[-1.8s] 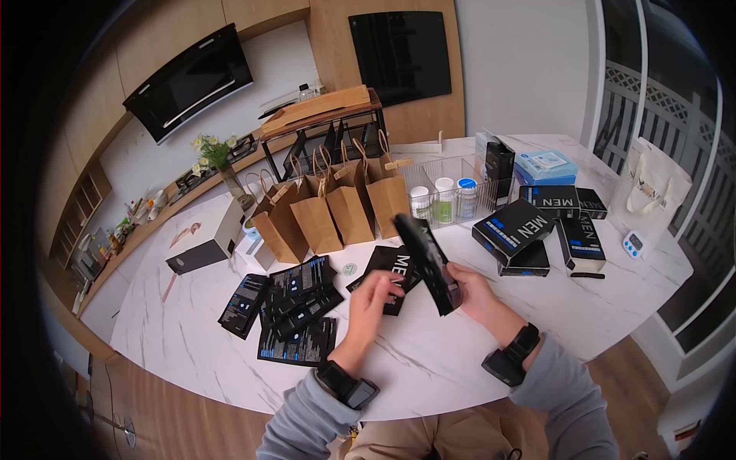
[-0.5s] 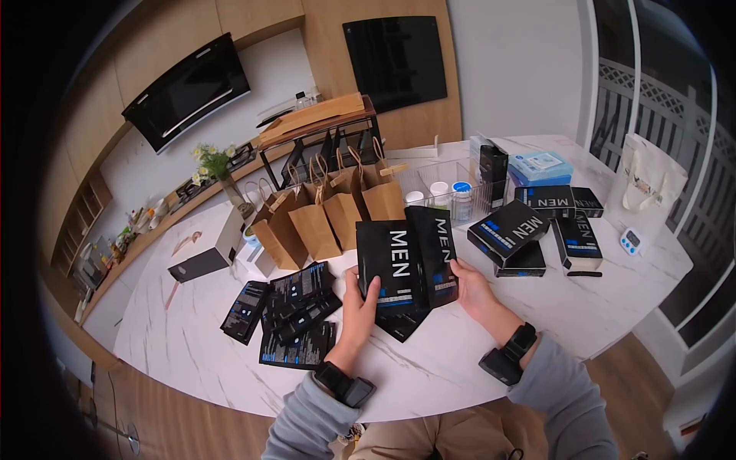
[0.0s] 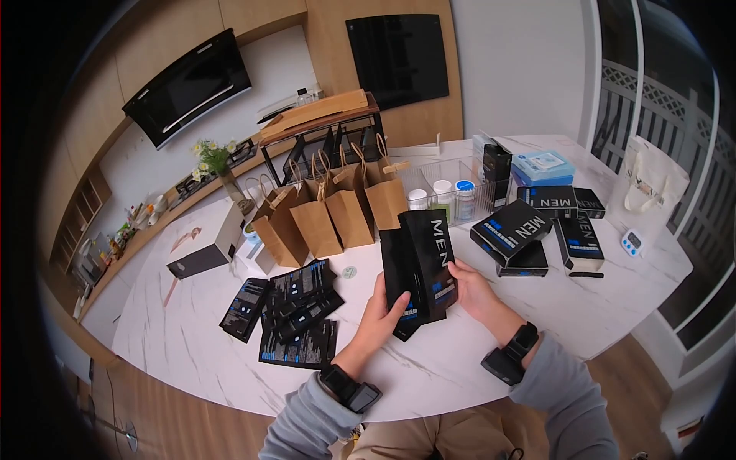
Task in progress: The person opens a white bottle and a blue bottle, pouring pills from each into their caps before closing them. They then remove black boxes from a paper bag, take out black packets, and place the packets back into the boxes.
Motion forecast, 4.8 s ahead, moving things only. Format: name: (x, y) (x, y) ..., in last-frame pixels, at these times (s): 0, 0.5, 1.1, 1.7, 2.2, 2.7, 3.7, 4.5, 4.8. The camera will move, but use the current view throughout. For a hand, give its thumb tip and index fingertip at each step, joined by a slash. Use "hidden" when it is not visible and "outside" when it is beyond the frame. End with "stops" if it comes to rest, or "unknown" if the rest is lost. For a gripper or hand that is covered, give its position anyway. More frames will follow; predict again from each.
stack of black MEN packets: (432, 260) (426, 275) (440, 248) (443, 245) (426, 261) stops
black MEN packet: (403, 276) (403, 279) (427, 254) (433, 249) hidden hidden hidden hidden hidden
black MEN packet: (406, 329) (406, 329) (417, 302) (386, 266) (405, 280) (411, 283) hidden hidden hidden
small bunch of black MEN packets: (298, 285) (298, 285) (298, 285) (298, 285) (298, 285) (298, 285) (298, 288) (283, 293) (268, 277)
left hand: (407, 293)/(395, 267) (406, 293)/(393, 268) (419, 328)/(400, 278) (373, 281)/(368, 268) (412, 297)/(395, 268) (394, 286)/(383, 260) (288, 315)/(298, 286) (263, 300)/(255, 288) (246, 278)/(236, 274)
right hand: (450, 262)/(436, 258) (443, 272)/(429, 269) (462, 258)/(449, 247) (473, 248)/(458, 246) (451, 261)/(443, 267) (454, 261)/(443, 260) (457, 256)/(443, 254) stops

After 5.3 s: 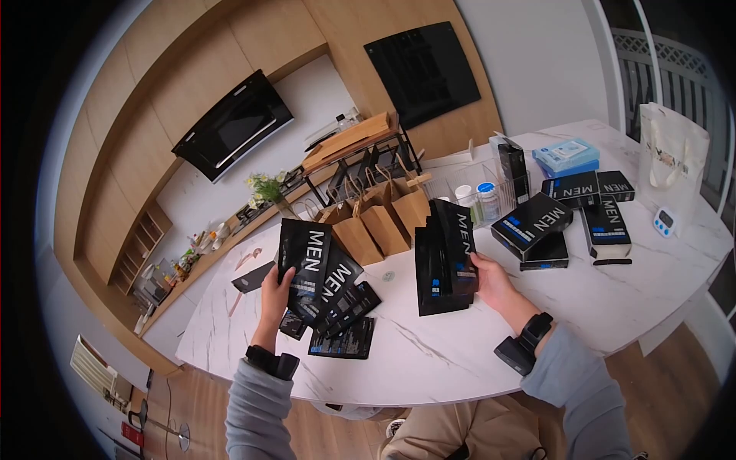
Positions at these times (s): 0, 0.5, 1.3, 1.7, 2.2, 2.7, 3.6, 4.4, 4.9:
stack of black MEN packets: (449, 255) (455, 246) (455, 268) (461, 260) (464, 257) (465, 250) (469, 247) (480, 237) (481, 237)
small bunch of black MEN packets: (313, 269) (384, 329) (425, 314) (428, 297) (418, 285) (381, 298) (418, 286) (417, 292) (429, 298)
black MEN packet: hidden (382, 347) (439, 330) (416, 319) (381, 321) stops
left hand: (293, 269)/(289, 268) (372, 308)/(374, 301) (429, 327)/(407, 284) (426, 301)/(398, 269) (412, 279)/(408, 276) (353, 274)/(353, 268) (415, 293)/(385, 267) (406, 295)/(381, 271) (423, 299)/(410, 286)
right hand: (472, 252)/(461, 250) (479, 247)/(467, 243) (473, 260)/(465, 261) (479, 257)/(470, 257) (479, 258)/(471, 258) (482, 253)/(471, 252) (485, 251)/(475, 249) (494, 243)/(486, 242) (497, 245)/(487, 241)

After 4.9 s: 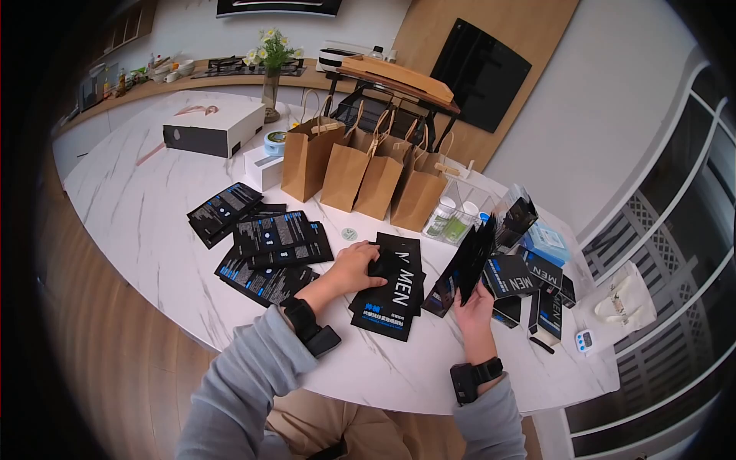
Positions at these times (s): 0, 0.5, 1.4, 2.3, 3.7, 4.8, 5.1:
stack of black MEN packets: (470, 262) (470, 261) (470, 264) (472, 263) (458, 257) (452, 256) (440, 263)
small bunch of black MEN packets: (391, 286) (391, 293) (393, 322) (394, 322) (395, 291) (429, 271) (427, 270)
left hand: (383, 284)/(374, 261) (388, 293)/(373, 273) (398, 308)/(396, 263) (400, 311)/(402, 246) (390, 256)/(386, 250) (422, 283)/(405, 254) (422, 280)/(402, 247)
right hand: (480, 279)/(474, 269) (477, 280)/(473, 270) (479, 277)/(473, 272) (479, 281)/(474, 270) (467, 277)/(453, 267) (448, 287)/(474, 267) (439, 289)/(458, 264)

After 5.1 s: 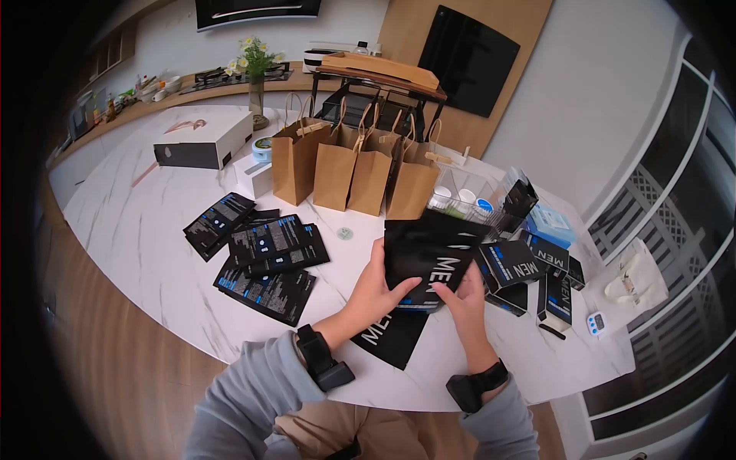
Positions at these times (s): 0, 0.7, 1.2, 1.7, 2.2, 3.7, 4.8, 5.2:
stack of black MEN packets: (435, 256) (437, 277) (433, 268) (433, 261) (428, 260) (436, 272) (438, 273) (517, 255)
left hand: (417, 276)/(393, 243) (420, 294)/(420, 249) (412, 290)/(404, 259) (411, 293)/(400, 257) (419, 286)/(408, 257) (416, 275)/(415, 269) (421, 288)/(414, 299) (411, 272)/(424, 288)
right hand: (437, 284)/(455, 256) (422, 294)/(429, 277) (419, 293)/(428, 276) (419, 294)/(423, 277) (426, 290)/(424, 273) (438, 278)/(435, 270) (436, 283)/(435, 272) (511, 261)/(514, 255)

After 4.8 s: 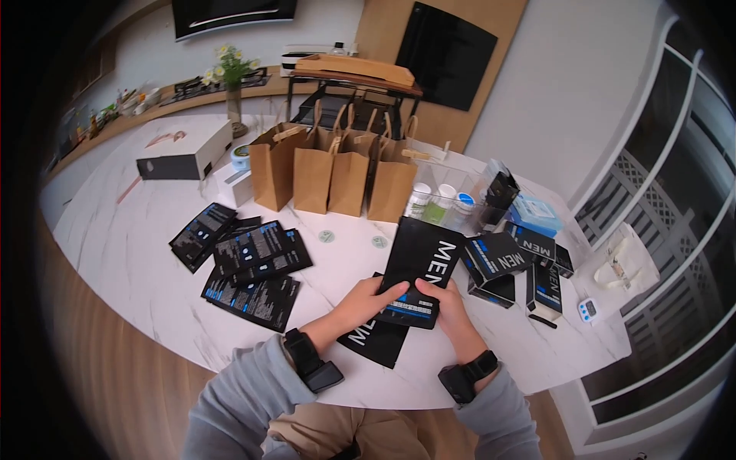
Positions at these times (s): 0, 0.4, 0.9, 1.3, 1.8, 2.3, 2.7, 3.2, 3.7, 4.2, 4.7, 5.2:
stack of black MEN packets: (421, 270) (500, 247) (566, 286) (563, 293) (562, 280) (575, 273) (527, 245) (414, 273) (442, 267) (439, 274) (474, 263) (475, 263)
open black MEN box: (544, 291) (544, 291) hidden hidden hidden (590, 294) (569, 274) (455, 252) (392, 252) (386, 269) (372, 242) (372, 242)
left hand: (404, 287)/(399, 297) (393, 271)/(407, 286) (393, 270)/(406, 290) (392, 272)/(404, 290) (392, 272)/(403, 290) (392, 273)/(404, 290) (389, 271)/(402, 286) (368, 257)/(351, 231) (367, 256)/(353, 230) (356, 256)/(351, 239) (326, 239)/(321, 221) (324, 234)/(317, 212)
right hand: (418, 280)/(418, 269) (494, 254)/(497, 247) (563, 283)/(564, 291) (558, 290)/(564, 297) (559, 278)/(561, 281) (567, 276)/(570, 281) (515, 268)/(537, 243) (417, 298)/(423, 281) (450, 271)/(440, 263) (449, 277)/(435, 269) (472, 260)/(467, 255) (472, 262)/(466, 256)

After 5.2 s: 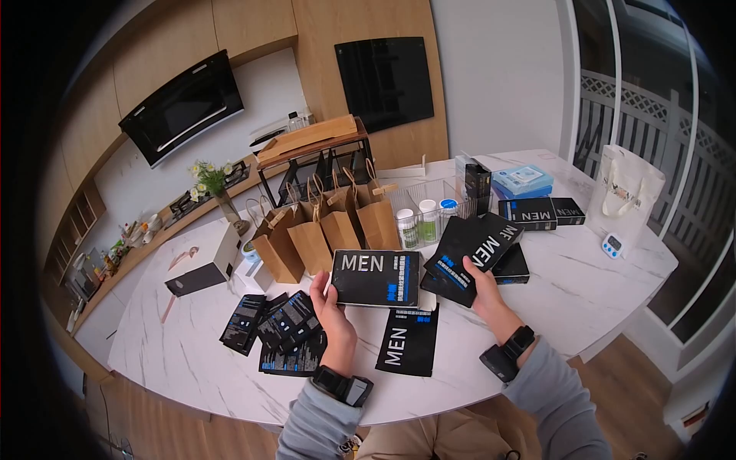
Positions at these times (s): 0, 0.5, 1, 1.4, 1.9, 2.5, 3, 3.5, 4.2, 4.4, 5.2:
stack of black MEN packets: (469, 258) (468, 258) (471, 258) (475, 255) (473, 254) (476, 251) (472, 251) (452, 262) stops
open black MEN box: (375, 278) (371, 274) (384, 275) (393, 275) (388, 283) (395, 284) (423, 330) (418, 355) (432, 361) (432, 362) (430, 353)
left hand: (332, 287)/(320, 273) (329, 288)/(318, 272) (343, 287)/(336, 270) (379, 294)/(352, 268) (351, 283)/(344, 274) (371, 287)/(348, 267) (406, 323)/(401, 313) (414, 308)/(411, 308) (422, 318)/(421, 298) (423, 319)/(421, 301) (417, 312)/(404, 300)
right hand: (465, 258)/(461, 255) (463, 260)/(462, 251) (465, 259)/(462, 252) (471, 255)/(469, 251) (469, 256)/(466, 250) (475, 253)/(473, 247) (468, 257)/(469, 251) (450, 268)/(449, 261) (458, 262)/(448, 258) (454, 264)/(445, 259) (456, 262)/(450, 256)

